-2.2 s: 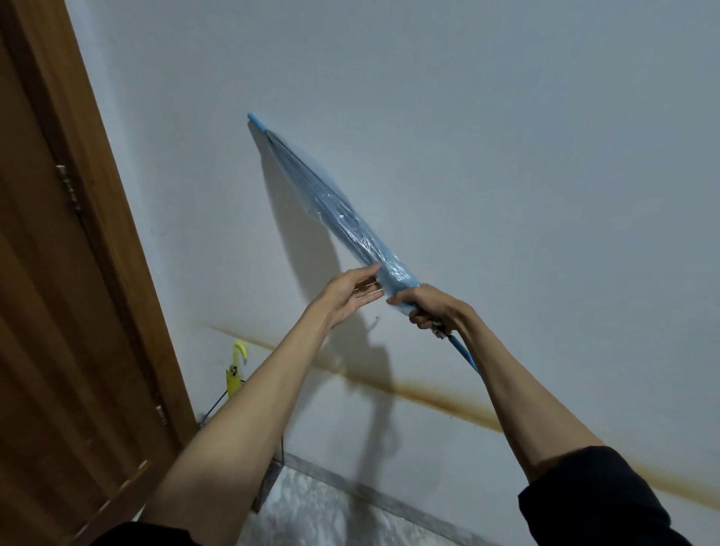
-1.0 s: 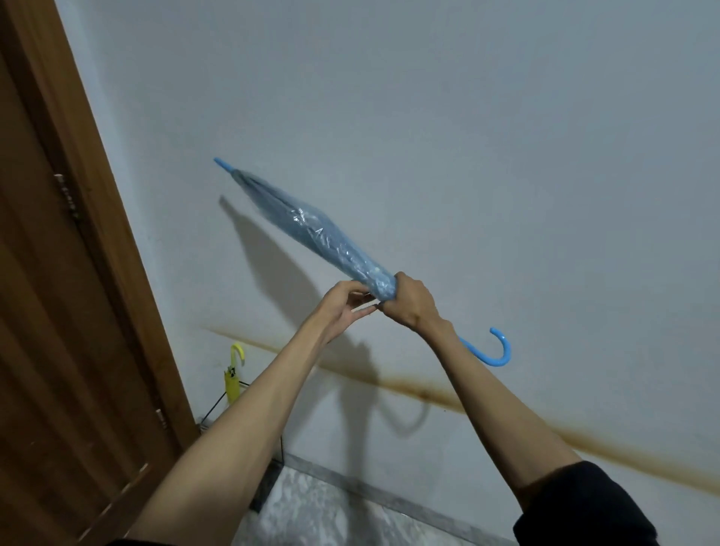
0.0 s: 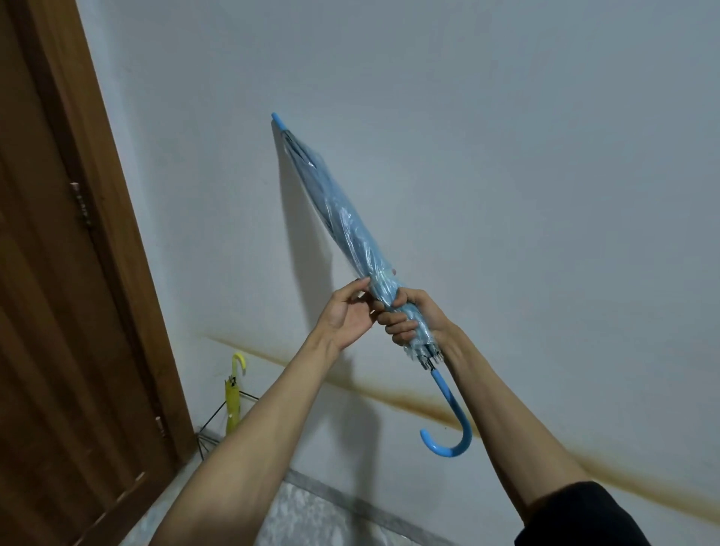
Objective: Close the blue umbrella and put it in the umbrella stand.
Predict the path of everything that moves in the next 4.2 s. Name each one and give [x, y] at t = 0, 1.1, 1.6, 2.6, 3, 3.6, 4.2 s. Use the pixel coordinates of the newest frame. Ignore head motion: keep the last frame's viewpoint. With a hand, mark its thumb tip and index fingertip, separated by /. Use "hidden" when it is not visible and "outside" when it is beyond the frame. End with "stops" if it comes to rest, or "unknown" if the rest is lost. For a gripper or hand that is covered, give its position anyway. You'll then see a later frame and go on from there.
blue translucent umbrella: [366, 259] [373, 255] [369, 257] [372, 265] [371, 265] [379, 318] [372, 343]
left hand: [376, 282]/[386, 282] [404, 291]/[405, 292] [386, 291]/[389, 292] [387, 297]/[390, 295] [387, 292]/[389, 297] [384, 333]/[364, 296] [369, 365]/[360, 367]
right hand: [385, 311]/[378, 313] [418, 313]/[418, 312] [396, 317]/[408, 318] [399, 319]/[407, 314] [397, 322]/[404, 316] [410, 352]/[421, 343] [399, 341]/[399, 286]

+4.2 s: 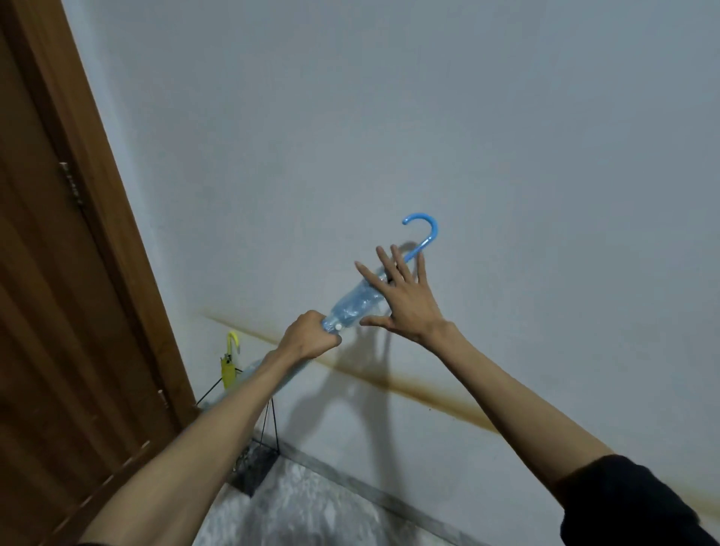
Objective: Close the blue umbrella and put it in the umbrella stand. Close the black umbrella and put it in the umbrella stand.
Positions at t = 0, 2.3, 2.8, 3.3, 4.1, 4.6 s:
blue translucent umbrella: [338, 319] [231, 369] [229, 366] [215, 357] [234, 402] hidden
left hand: [334, 341]/[324, 343] [229, 372]/[225, 366] [230, 380]/[224, 370] [218, 359]/[204, 360] outside unknown

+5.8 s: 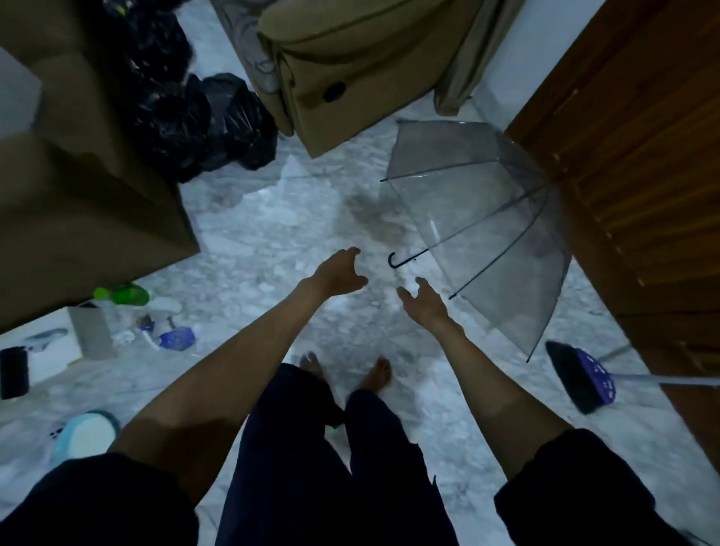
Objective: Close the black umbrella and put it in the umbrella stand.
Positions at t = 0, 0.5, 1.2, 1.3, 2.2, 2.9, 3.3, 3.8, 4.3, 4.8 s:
black translucent umbrella: [478, 223] [478, 223] [468, 226] [470, 219] [688, 237] outside outside hidden hidden hidden
left hand: [368, 279]/[356, 247] [375, 262]/[371, 249] [412, 263]/[414, 262] [409, 257]/[407, 257] [436, 183]/[406, 187] outside outside outside outside outside
right hand: [397, 286]/[417, 277] [403, 254]/[420, 257] [429, 244]/[425, 243] [427, 240]/[423, 239] [538, 206]/[526, 201] outside outside outside outside outside

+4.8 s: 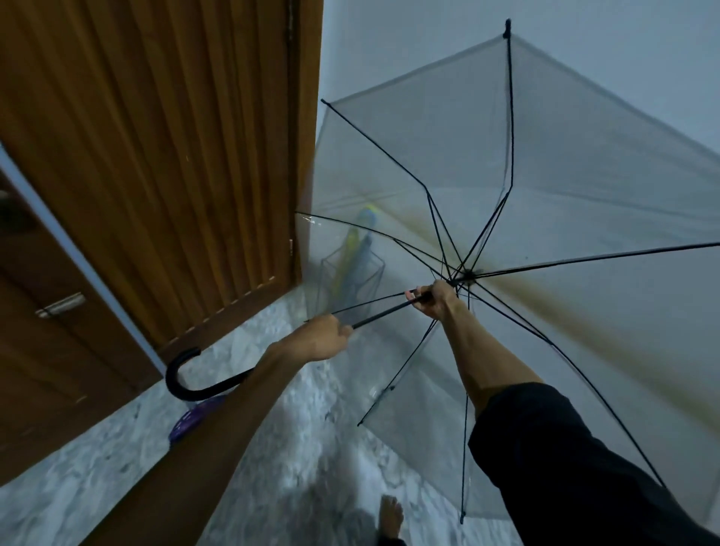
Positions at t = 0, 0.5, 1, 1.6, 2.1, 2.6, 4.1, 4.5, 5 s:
black translucent umbrella: [459, 280] [465, 280] [471, 279] [465, 281] [441, 291] [453, 332] [454, 333] [453, 323] [437, 333]
left hand: [346, 326]/[337, 347] [403, 337]/[400, 353] [436, 329]/[426, 332] [429, 360]/[418, 348] [377, 372]/[374, 374] [417, 377]/[411, 385] [439, 370]/[432, 373] [430, 364]/[425, 366] [425, 363]/[421, 362]
right hand: [430, 297]/[424, 289] [439, 300]/[440, 296] [435, 306]/[439, 307] [437, 314]/[434, 314] [416, 318]/[412, 309] [422, 344]/[421, 347] [442, 347]/[437, 353] [444, 342]/[440, 345] [427, 343]/[420, 350]

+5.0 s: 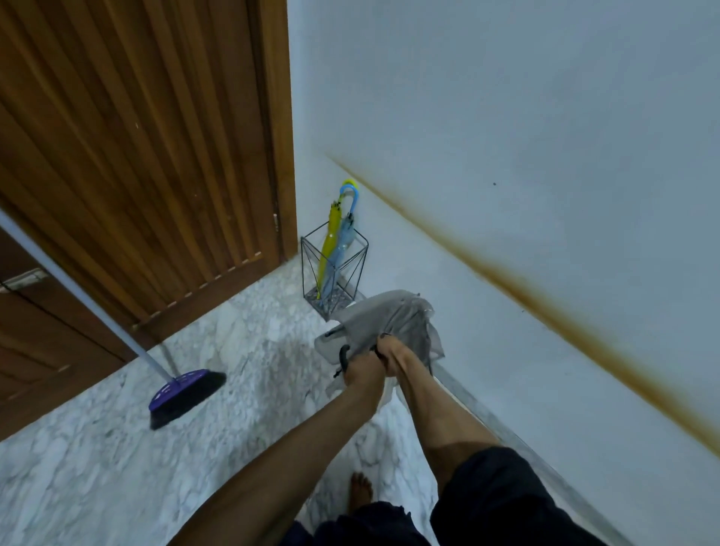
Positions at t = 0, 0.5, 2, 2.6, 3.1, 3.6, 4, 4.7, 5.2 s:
black translucent umbrella: [389, 326] [391, 323] [381, 338] [397, 335] [445, 288] [494, 249] [461, 208] [440, 189] [460, 193]
left hand: [367, 361]/[367, 358] [363, 372]/[362, 369] [361, 374]/[356, 362] [363, 347]/[365, 355] [385, 279]/[424, 232] [471, 261]/[488, 239] [464, 222]/[476, 204] [450, 197]/[456, 191] [472, 205]/[476, 198]
right hand: [380, 337]/[374, 343] [381, 342]/[374, 348] [369, 351]/[363, 353] [404, 369]/[402, 378] [511, 354]/[513, 354] [577, 323]/[588, 336] [520, 260]/[560, 187] [516, 261]/[577, 218] [477, 245]/[504, 201]

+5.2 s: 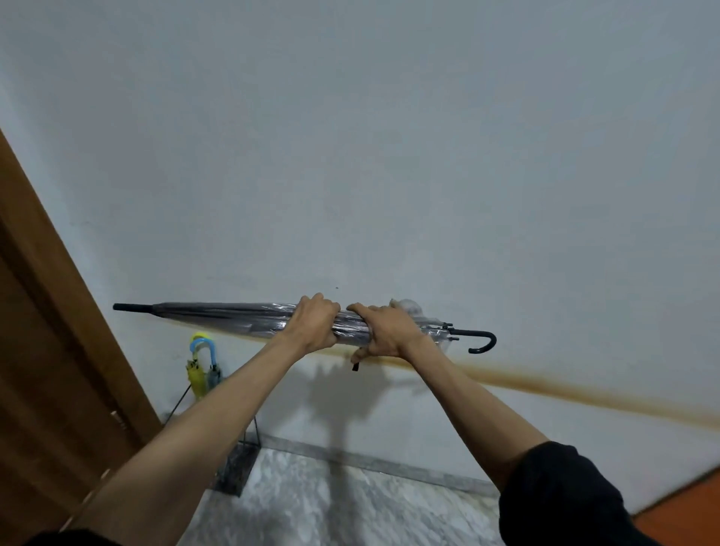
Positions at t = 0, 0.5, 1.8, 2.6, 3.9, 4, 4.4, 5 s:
black translucent umbrella: [313, 322] [329, 321] [339, 298] [312, 311] [317, 296] [323, 287] [348, 254] [359, 229]
left hand: [329, 328]/[328, 319] [347, 351]/[344, 300] [360, 309]/[373, 288] [388, 334]/[376, 314] [371, 317]/[366, 312] [370, 307]/[369, 297] [378, 270]/[337, 248] [386, 263]/[387, 284]
right hand: [351, 363]/[352, 310] [394, 336]/[409, 328] [405, 315]/[400, 310] [440, 300]/[399, 259] [413, 306]/[412, 299] [411, 305]/[413, 305] [411, 297]/[412, 298] [419, 290]/[426, 287]

